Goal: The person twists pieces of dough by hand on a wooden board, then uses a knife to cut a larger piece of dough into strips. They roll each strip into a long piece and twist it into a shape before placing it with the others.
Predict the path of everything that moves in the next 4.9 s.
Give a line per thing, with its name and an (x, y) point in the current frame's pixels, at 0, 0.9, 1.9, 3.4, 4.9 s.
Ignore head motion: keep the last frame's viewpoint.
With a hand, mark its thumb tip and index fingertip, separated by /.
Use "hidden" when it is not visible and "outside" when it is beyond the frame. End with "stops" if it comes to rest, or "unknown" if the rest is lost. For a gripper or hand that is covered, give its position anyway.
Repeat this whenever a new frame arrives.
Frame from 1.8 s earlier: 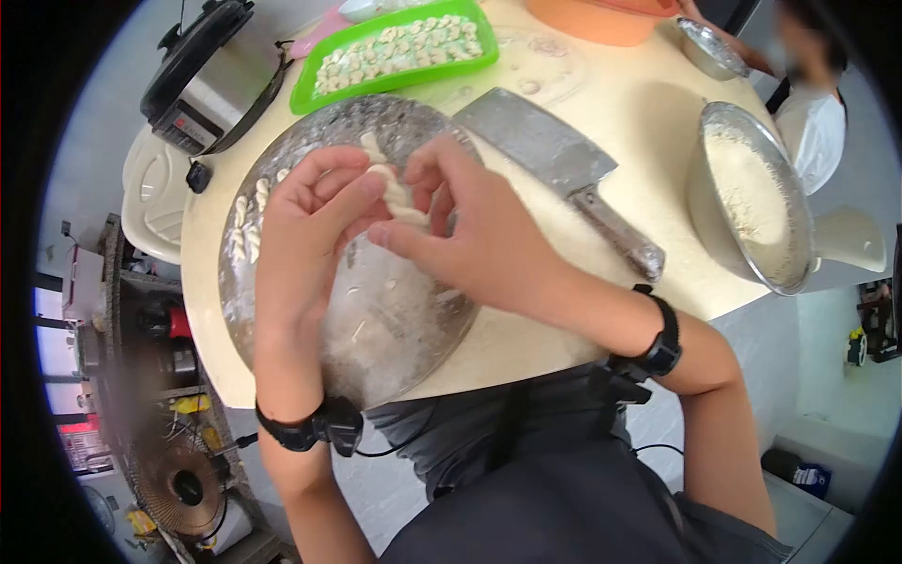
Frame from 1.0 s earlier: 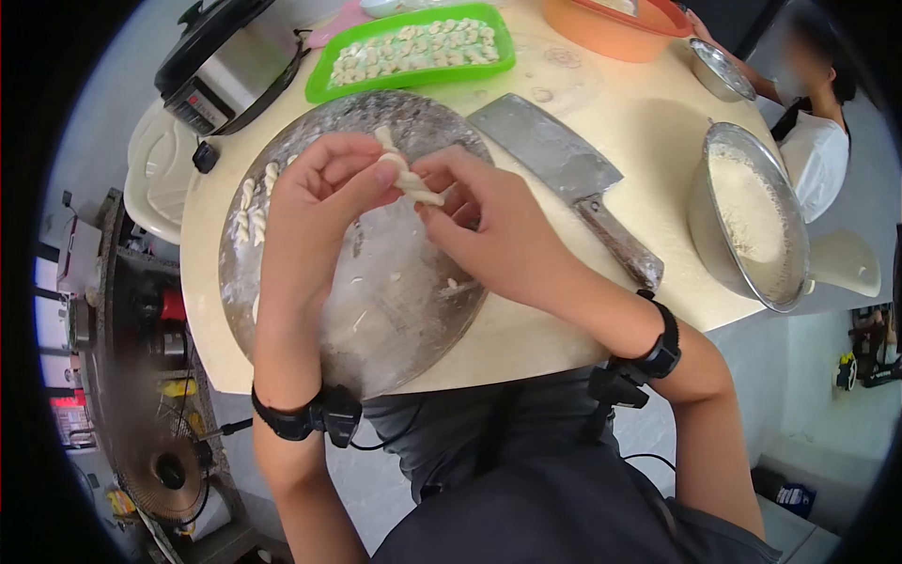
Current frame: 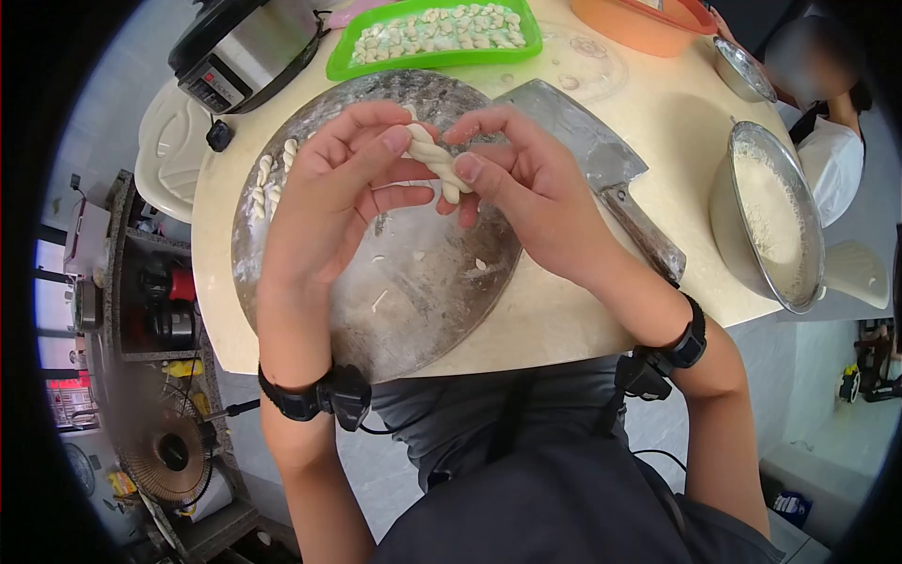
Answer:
twisted dough piece: (438, 161) (396, 187) (382, 163) stops
steel cleaver: (595, 159) (595, 159) (595, 159) hidden (501, 173)
flat dough wedge: hidden hidden hidden (297, 278) (321, 296)
left hand: (389, 128)/(407, 118) (397, 164)/(392, 157) (343, 252)/(329, 239) (283, 307)/(253, 283) (221, 393)/(172, 328)
right hand: (455, 166)/(443, 143) (486, 172)/(475, 130) (462, 184)/(456, 159) (395, 173)/(399, 133) (506, 337)/(539, 211)

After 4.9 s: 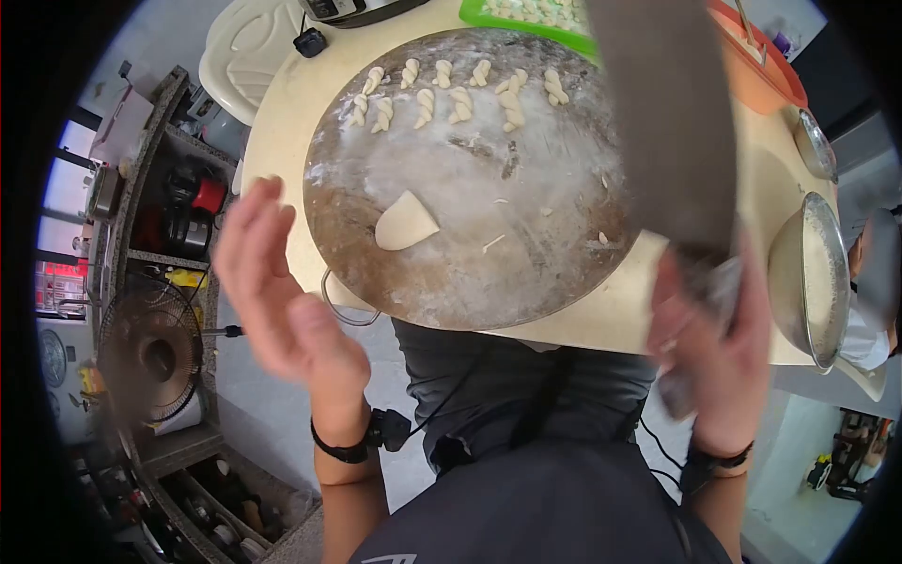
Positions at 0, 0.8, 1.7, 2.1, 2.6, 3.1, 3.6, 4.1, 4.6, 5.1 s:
steel cleaver: (679, 162) (411, 236) (418, 259) (417, 256) (441, 295) (686, 154) (707, 167) stops
flat dough wedge: (406, 223) (406, 223) (406, 223) (406, 223) (406, 223) (408, 225) (345, 189) stops
dough strip: hidden hidden hidden hidden (423, 213) (423, 213) (423, 213) (478, 227) (481, 255) (475, 242)
left hand: (307, 291)/(247, 192) (323, 152)/(293, 100) (337, 151)/(310, 108) (342, 150)/(315, 112) (342, 164)/(318, 131) (408, 247)/(377, 216) (348, 192)/(327, 160) (467, 248)/(467, 222) (451, 230)/(451, 202) (358, 211)/(389, 210)
right hand: (659, 304)/(690, 206) (465, 418)/(443, 299) (479, 414)/(462, 297) (473, 406)/(454, 282) (473, 415)/(458, 315) (686, 289)/(701, 211) (711, 240)/(714, 189) (670, 221)/(683, 169) (483, 289)/(477, 206) (460, 353)/(473, 227)

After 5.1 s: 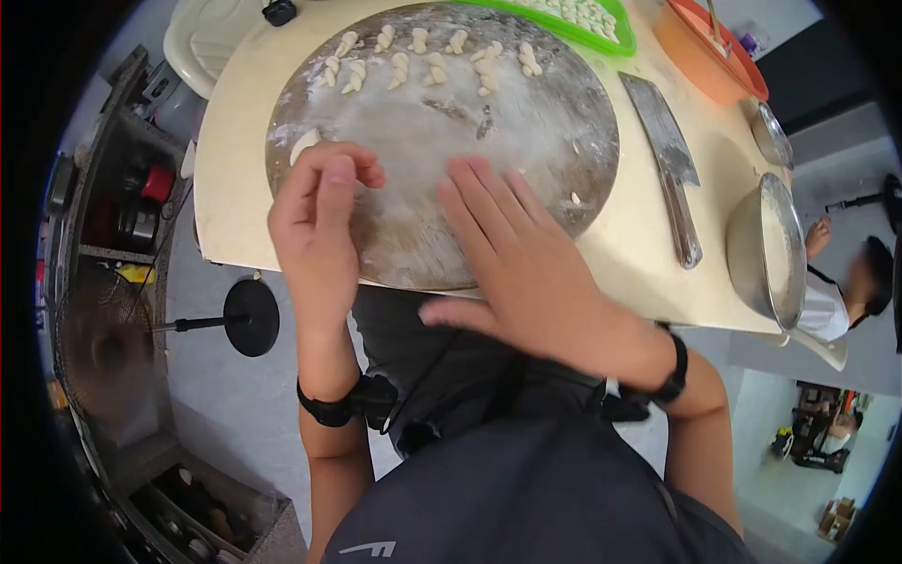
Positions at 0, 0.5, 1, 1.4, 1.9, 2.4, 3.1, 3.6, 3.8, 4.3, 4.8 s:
dough strip: (448, 201) (442, 190) (480, 198) (469, 204) (464, 204) (462, 221) (451, 180) (465, 178) (470, 197) (468, 201) (468, 205)
left hand: (337, 158)/(366, 161) (324, 168)/(347, 168) (315, 176)/(341, 170) (310, 178)/(334, 173) (313, 176)/(338, 178) (317, 175)/(341, 178) (457, 195)/(449, 162) (486, 239)/(456, 157) (504, 291)/(456, 187) (503, 312)/(441, 183) (482, 324)/(428, 205)
right hand: (436, 316)/(453, 180) (432, 305)/(439, 166) (462, 339)/(465, 193) (472, 314)/(460, 178) (465, 308)/(453, 166) (471, 319)/(461, 177) (500, 185)/(485, 155) (493, 240)/(497, 163) (494, 280)/(512, 186) (512, 313)/(524, 193) (523, 323)/(537, 199)

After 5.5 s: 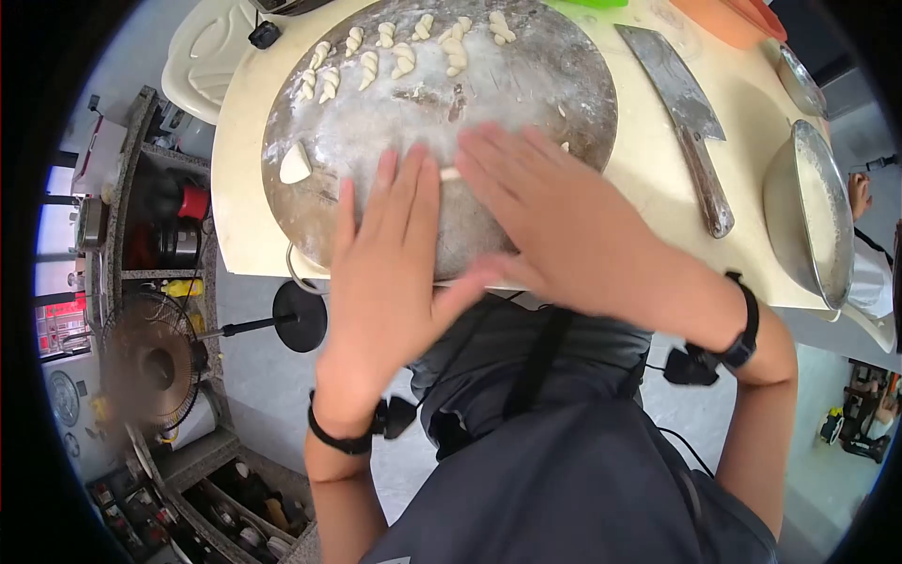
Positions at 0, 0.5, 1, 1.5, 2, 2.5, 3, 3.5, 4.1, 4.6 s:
dough strip: (450, 173) (447, 170) (451, 171) (547, 61) (537, 64) (512, 65) (511, 68) (513, 62) (498, 84) (492, 100)
left hand: (490, 272)/(428, 164) (472, 268)/(412, 161) (452, 197)/(453, 153) (554, 58)/(544, 69) (509, 62)/(508, 65) (472, 37)/(483, 54) (468, 58)/(478, 64) (460, 56)/(469, 55) (448, 69)/(458, 52) (438, 95)/(450, 81)
right hand: (483, 272)/(477, 158) (495, 244)/(479, 147) (487, 168)/(486, 145) (521, 95)/(569, 56) (553, 77)/(559, 59) (553, 88)/(562, 50) (526, 125)/(549, 53) (551, 86)/(540, 62) (544, 95)/(515, 82) (522, 137)/(537, 98)

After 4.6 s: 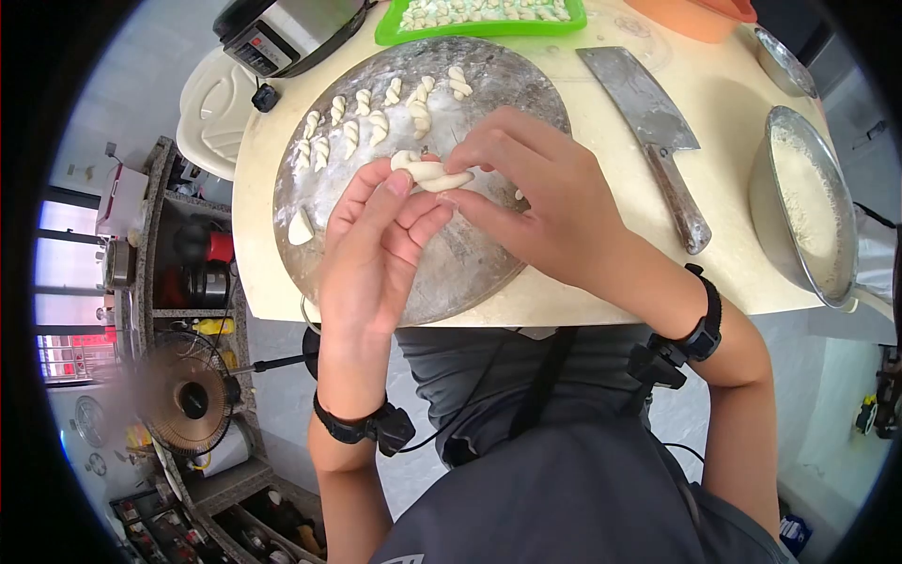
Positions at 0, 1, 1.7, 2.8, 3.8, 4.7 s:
dough strip: (428, 173) (419, 192) (449, 199) (454, 201) (463, 125) hidden
left hand: (387, 176)/(397, 160) (377, 186)/(394, 162) (440, 206)/(435, 171) (452, 214)/(437, 191) (467, 106)/(452, 106) (473, 167)/(456, 119)
right hand: (458, 201)/(460, 168) (446, 202)/(440, 188) (450, 189)/(443, 167) (463, 206)/(463, 188) (517, 96)/(538, 66) (544, 76)/(561, 46)

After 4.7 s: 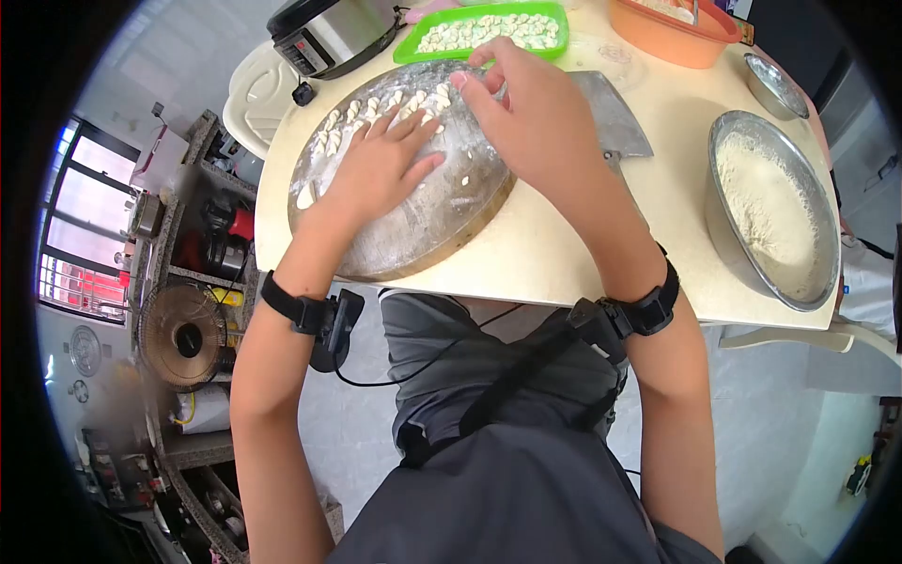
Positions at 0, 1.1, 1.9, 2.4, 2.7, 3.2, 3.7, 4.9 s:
steel cleaver: (615, 130) (615, 130) (615, 130) (615, 130) (615, 130) (615, 130) (618, 129) (416, 229)
flat dough wedge: (306, 196) (306, 196) (341, 202) (351, 205) (394, 206) (398, 206) stops
left hand: (436, 159)/(431, 123) (305, 216)/(283, 195) (337, 217)/(317, 196) (345, 219)/(338, 194) (392, 224)/(373, 193) (382, 224)/(377, 187) (401, 263)/(376, 196) (421, 272)/(391, 230)
right hand: (458, 82)/(482, 61) (463, 137)/(472, 112) (599, 155)/(618, 127) (591, 142)/(612, 116) (412, 221)/(396, 183) (431, 217)/(419, 193) (611, 178)/(633, 149) (457, 289)/(443, 223)

